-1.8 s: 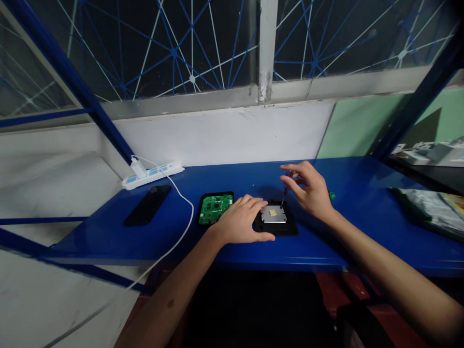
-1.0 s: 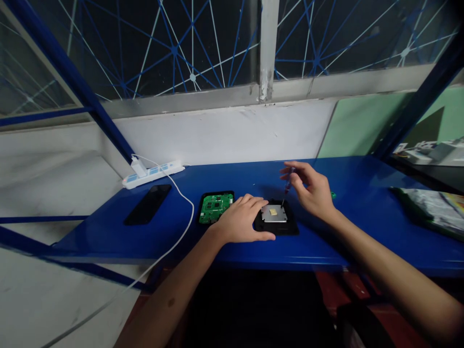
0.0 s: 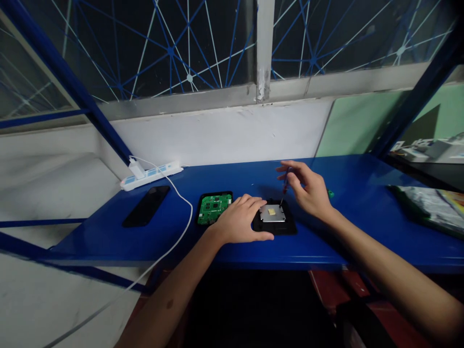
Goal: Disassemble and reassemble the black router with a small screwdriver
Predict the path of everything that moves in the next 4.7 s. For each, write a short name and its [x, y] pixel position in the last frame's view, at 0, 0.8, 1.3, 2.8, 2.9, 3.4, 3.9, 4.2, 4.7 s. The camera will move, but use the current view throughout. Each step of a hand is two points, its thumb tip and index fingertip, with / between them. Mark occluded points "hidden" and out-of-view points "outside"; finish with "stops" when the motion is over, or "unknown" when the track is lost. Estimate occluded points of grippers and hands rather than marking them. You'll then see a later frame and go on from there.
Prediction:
small purple-handled screwdriver: [285, 188] [283, 188] [283, 188] [284, 187] [284, 188] [285, 188] [289, 184] [284, 181] [277, 182]
left hand: [274, 239]/[268, 202] [275, 240]/[268, 203] [274, 241]/[268, 203] [274, 239]/[268, 203] [275, 240]/[268, 203] [274, 240]/[268, 203] [274, 239]/[268, 204] [274, 243]/[268, 205] [268, 206]/[262, 196]
right hand: [288, 174]/[281, 164] [285, 176]/[278, 166] [282, 178]/[278, 168] [282, 178]/[279, 167] [281, 178]/[280, 168] [285, 175]/[281, 165] [293, 172]/[288, 160] [294, 169]/[293, 159] [283, 175]/[282, 169]

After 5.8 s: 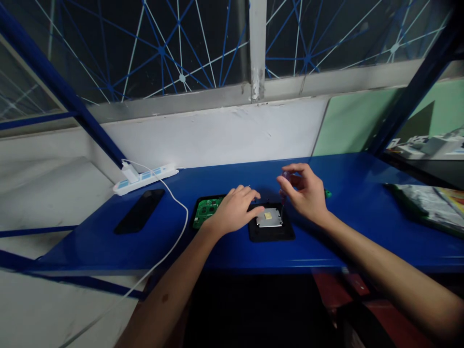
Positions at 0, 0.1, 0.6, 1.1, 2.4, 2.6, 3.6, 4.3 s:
left hand: [263, 207]/[259, 201] [266, 216]/[261, 202] [273, 247]/[268, 210] [270, 243]/[266, 209] stops
right hand: [279, 180]/[283, 172] [278, 181]/[283, 173] [276, 184]/[282, 176] [280, 185]/[282, 177] [277, 188]/[277, 184] [278, 183]/[277, 179] [274, 191]/[274, 183] [282, 183]/[275, 180]

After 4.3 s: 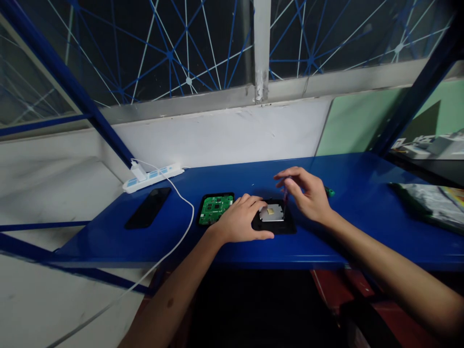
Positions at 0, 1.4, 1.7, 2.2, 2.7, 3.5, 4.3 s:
right hand: [285, 181]/[279, 178] [285, 180]/[279, 173] [276, 189]/[277, 179] [281, 184]/[280, 178] [277, 186]/[277, 178] [289, 180]/[282, 174] [279, 185]/[277, 181]

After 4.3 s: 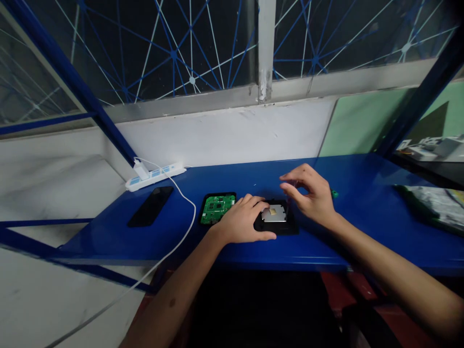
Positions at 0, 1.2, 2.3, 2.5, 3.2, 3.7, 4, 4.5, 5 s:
right hand: [282, 186]/[281, 181] [288, 183]/[283, 181] [287, 183]/[281, 173] [297, 179]/[285, 176] [284, 185]/[279, 180] [289, 182]/[282, 177] [282, 186]/[280, 175] [288, 184]/[283, 178] [283, 186]/[282, 178]

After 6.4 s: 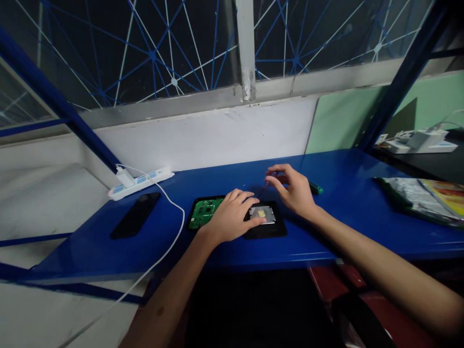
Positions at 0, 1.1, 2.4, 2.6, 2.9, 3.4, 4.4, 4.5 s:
small purple-handled screwdriver: [265, 187] [282, 193] [254, 191] [253, 192] [248, 196] [253, 194] stops
left hand: [266, 219]/[261, 202] [258, 225]/[256, 207] [268, 251]/[260, 211] [268, 251]/[260, 211] [266, 252]/[262, 208] [263, 249]/[262, 207] [259, 246]/[258, 203] [259, 246]/[258, 204]
right hand: [268, 178]/[269, 172] [272, 178]/[271, 175] [260, 193]/[255, 173] [258, 194]/[252, 175] [252, 191]/[248, 182] [249, 189]/[249, 180] [247, 186]/[248, 178] [246, 186]/[248, 178]

